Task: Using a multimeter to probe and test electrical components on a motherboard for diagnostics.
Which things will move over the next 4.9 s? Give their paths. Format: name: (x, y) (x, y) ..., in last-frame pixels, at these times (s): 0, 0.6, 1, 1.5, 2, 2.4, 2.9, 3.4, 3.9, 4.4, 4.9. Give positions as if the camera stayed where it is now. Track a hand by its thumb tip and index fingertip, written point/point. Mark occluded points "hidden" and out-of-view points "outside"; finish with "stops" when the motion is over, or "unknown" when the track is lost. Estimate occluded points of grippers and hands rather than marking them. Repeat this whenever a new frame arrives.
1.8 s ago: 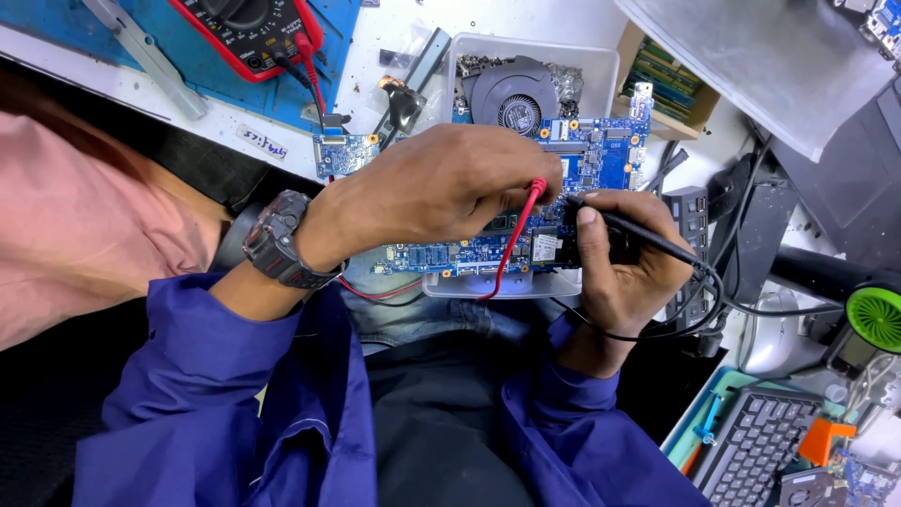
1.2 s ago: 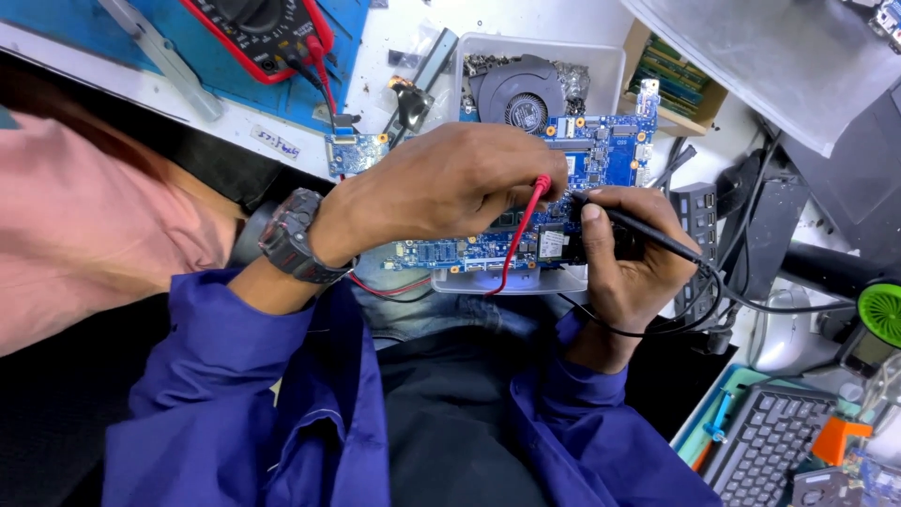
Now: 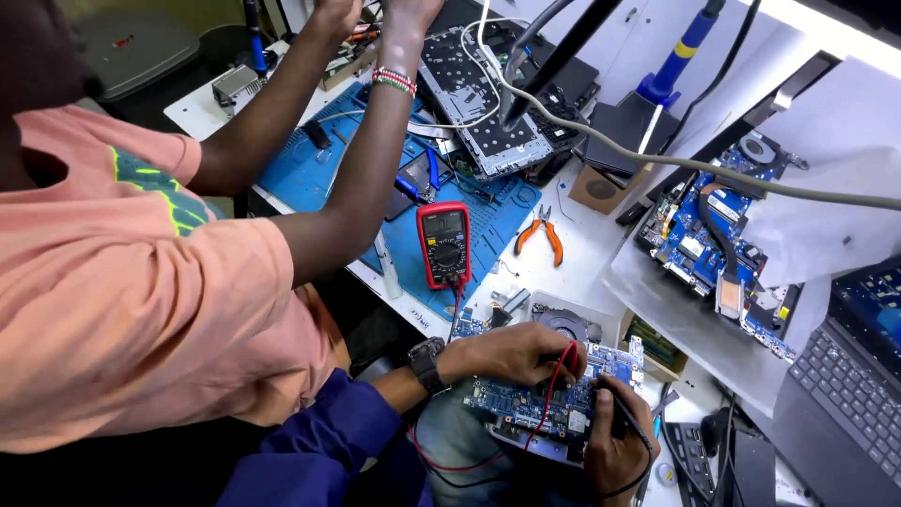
red multimeter probe: (572, 351) (581, 356) (577, 354) (578, 359) (576, 360) (568, 354) (598, 371) stops
left hand: (566, 377)/(579, 375) (568, 375)/(580, 379) (571, 378)/(576, 378) (565, 376)/(568, 375) (567, 374)/(561, 370) (527, 346)/(534, 342) (360, 224)/(372, 212) (358, 224)/(371, 213) (360, 227)/(376, 218) stops

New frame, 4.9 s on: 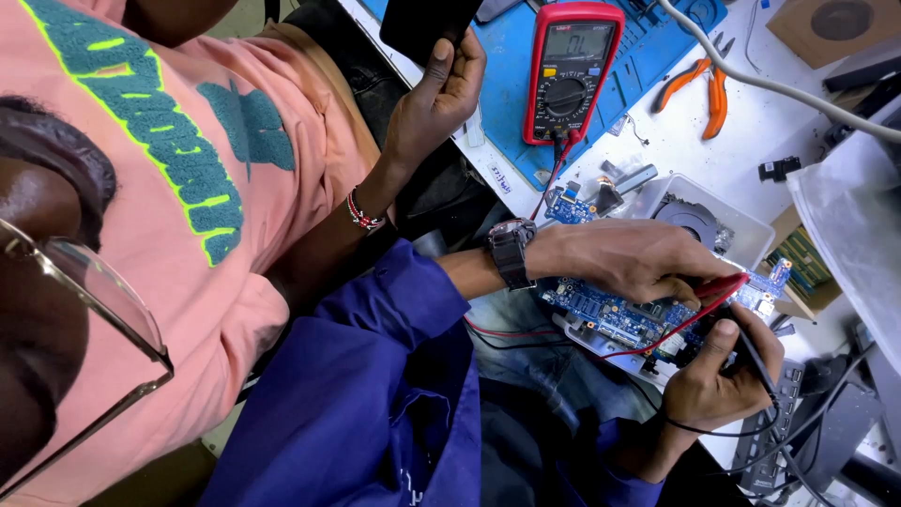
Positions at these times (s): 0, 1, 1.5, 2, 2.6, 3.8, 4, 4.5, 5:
red multimeter probe: (718, 289) (715, 289) (716, 289) (711, 305) (719, 366) (692, 363) (690, 364) (675, 365) (672, 366)
black multimeter probe: (743, 342) (747, 345) (747, 344) (751, 356) (762, 342) (721, 332) (718, 332) (713, 339) (710, 340)
left hand: (433, 36)/(461, 25) (432, 35)/(456, 22) (429, 34)/(460, 21) (429, 34)/(461, 20) (434, 55)/(453, 39) (365, 292)/(420, 274) (360, 288)/(420, 272) (362, 290)/(423, 274) (368, 289)/(427, 273)
right hand: (737, 321)/(736, 308) (739, 325)/(740, 310) (738, 323)/(739, 310) (738, 329)/(742, 314) (758, 385)/(747, 340) (735, 377)/(700, 345) (732, 379)/(701, 348) (723, 375)/(690, 343) (709, 385)/(684, 351)

